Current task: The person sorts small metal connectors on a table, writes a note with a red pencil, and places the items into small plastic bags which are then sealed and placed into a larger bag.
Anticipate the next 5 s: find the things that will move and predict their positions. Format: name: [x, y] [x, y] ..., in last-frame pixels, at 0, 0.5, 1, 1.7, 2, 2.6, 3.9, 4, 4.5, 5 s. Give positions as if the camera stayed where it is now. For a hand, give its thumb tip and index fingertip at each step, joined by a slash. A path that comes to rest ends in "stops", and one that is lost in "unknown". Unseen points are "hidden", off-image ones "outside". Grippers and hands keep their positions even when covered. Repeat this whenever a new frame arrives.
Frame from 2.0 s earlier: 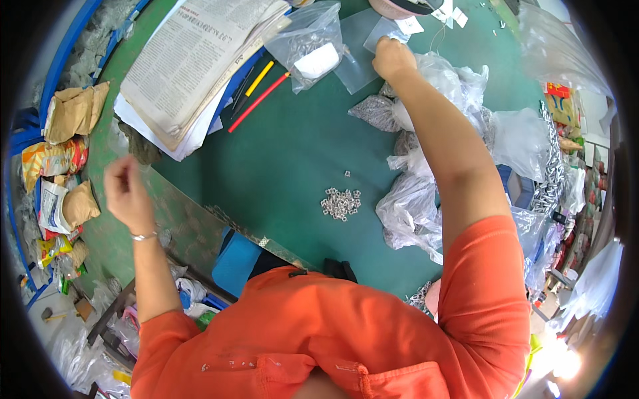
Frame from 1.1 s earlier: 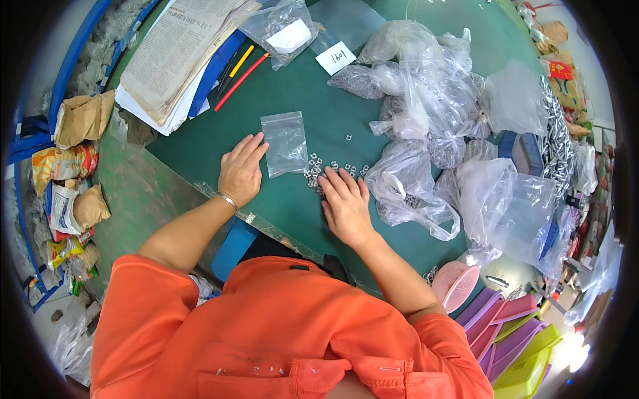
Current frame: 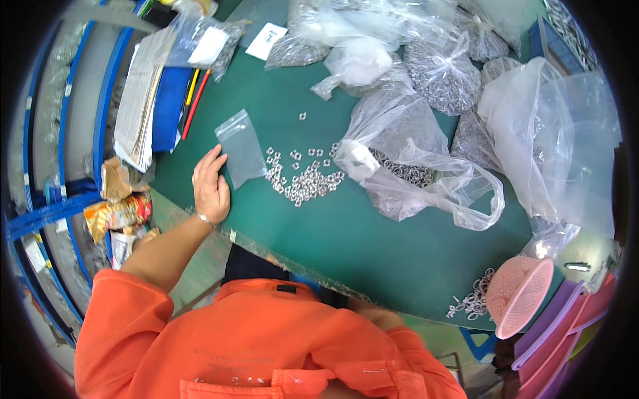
small clear zip bag: [241, 149] [241, 149] [241, 149] [219, 132] [211, 138] stops
pile of small metal connectors: [306, 180] [306, 180] [306, 180] [304, 177] [293, 156] [288, 176] [289, 165] stops
left hand: [218, 179]/[224, 155] [211, 185]/[216, 160] [215, 177]/[219, 154] [235, 157]/[230, 124] [253, 188]/[243, 147] [285, 184]/[290, 180] [270, 206]/[270, 196] [268, 206]/[269, 196] [280, 222]/[281, 221] [266, 212]/[271, 207]
right hand: [349, 288]/[352, 285] [342, 290]/[345, 287] [344, 246]/[347, 243] [320, 191]/[352, 165] [295, 154]/[321, 126] [307, 195]/[299, 173] [309, 227]/[301, 217] [312, 228]/[302, 222] [318, 231]/[314, 225] [304, 242]/[298, 235]

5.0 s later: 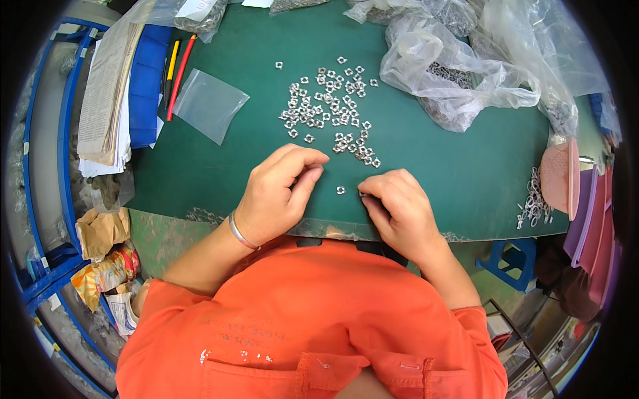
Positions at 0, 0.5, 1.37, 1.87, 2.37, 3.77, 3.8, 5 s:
left hand: [314, 169]/[322, 158] [297, 176]/[304, 150] [307, 173]/[314, 153] [307, 174]/[314, 155] [308, 174]/[314, 156] [309, 173]/[314, 157] [308, 173]/[314, 157] [299, 138]/[299, 130]
right hand: [368, 197]/[364, 185] [338, 189]/[325, 171] [383, 169]/[389, 161] [374, 160]/[379, 156] [370, 168]/[369, 157] [358, 162]/[353, 147] [358, 163]/[353, 146] [362, 144]/[353, 133]

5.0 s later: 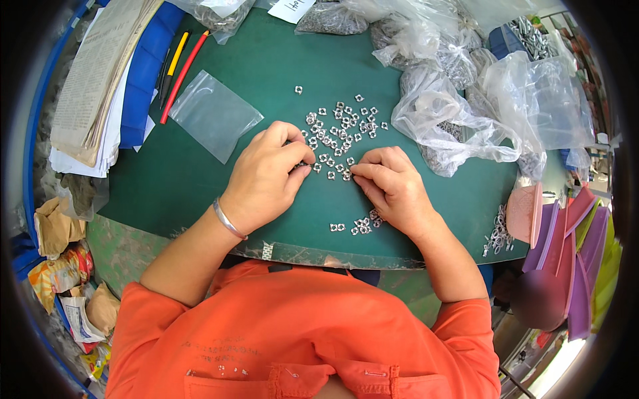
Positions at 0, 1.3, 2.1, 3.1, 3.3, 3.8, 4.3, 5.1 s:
left hand: [303, 168]/[306, 160] [279, 151]/[286, 136] [299, 181]/[309, 156] [297, 174]/[301, 164] stops
right hand: [361, 179]/[356, 170] [324, 178]/[322, 163] [386, 150]/[371, 136] [341, 181]/[336, 168] [332, 178]/[329, 165] [333, 157]/[339, 142] [330, 156]/[331, 146] [394, 142]/[380, 124]

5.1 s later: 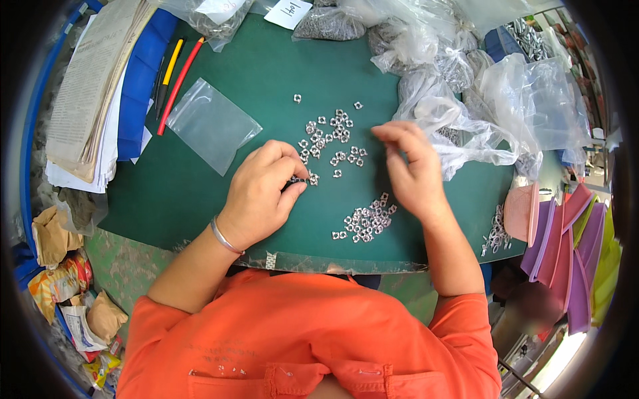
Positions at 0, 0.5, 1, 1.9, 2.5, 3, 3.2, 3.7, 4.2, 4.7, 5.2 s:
left hand: [297, 184]/[299, 176] [297, 184]/[298, 176] [300, 184]/[301, 175] [282, 165]/[287, 150] [291, 178]/[292, 170] [266, 176]/[273, 160] [276, 181]/[280, 165] [291, 184]/[290, 183] [299, 183]/[297, 182] [280, 173]/[278, 170] [281, 175]/[280, 173]
right hand: [394, 148]/[380, 131] [367, 169]/[367, 153] [355, 165]/[351, 154] [332, 196]/[327, 186] [333, 184]/[327, 171] [312, 187]/[307, 175] [297, 182]/[287, 170] [329, 186]/[322, 179] [324, 168]/[318, 161] [324, 183]/[322, 177] [318, 171]/[316, 155]

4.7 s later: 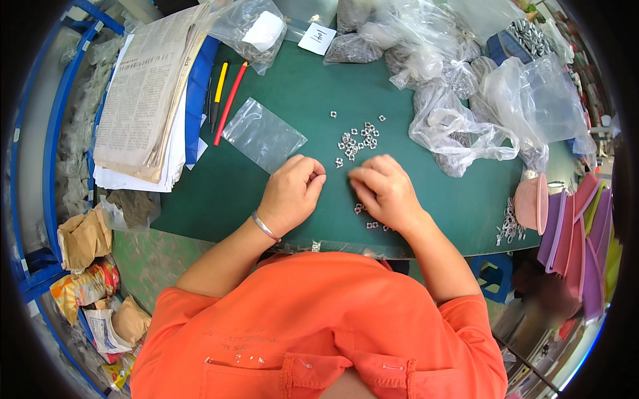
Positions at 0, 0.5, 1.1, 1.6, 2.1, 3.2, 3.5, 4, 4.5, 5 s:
left hand: [321, 175]/[319, 173] [320, 177]/[320, 175] [321, 175]/[321, 175] [320, 172]/[320, 171] [321, 174]/[321, 172] [344, 172]/[342, 168] [346, 176]/[347, 173] [340, 171]/[340, 169] [341, 173]/[339, 172] [335, 171]/[335, 170]
right hand: [356, 182]/[355, 177] [351, 172]/[350, 160] [366, 164]/[354, 150] [371, 160]/[369, 150] [362, 168]/[354, 160] [371, 147]/[373, 142] [364, 188]/[364, 182] [374, 152]/[376, 140] [373, 133]/[371, 122] [366, 140]/[364, 132]

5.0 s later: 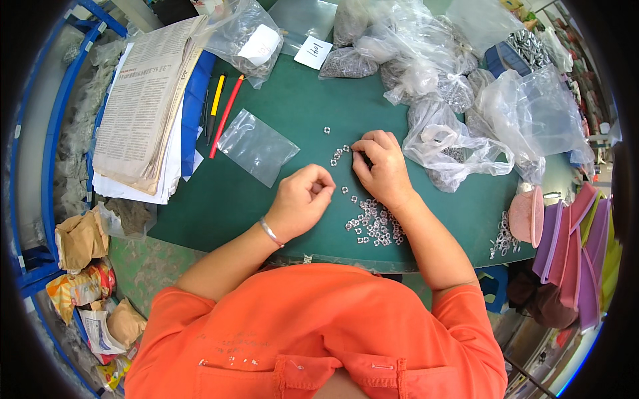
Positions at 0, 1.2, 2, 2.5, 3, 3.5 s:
left hand: [328, 186]/[328, 184] [324, 149]/[323, 143] [189, 170]/[185, 156] [114, 21]/[112, 19] outside outside
right hand: [359, 155]/[357, 147] [365, 193]/[360, 189] [294, 115]/[288, 109] [317, 86]/[312, 80] [318, 77]/[313, 71] [373, 97]/[366, 89]

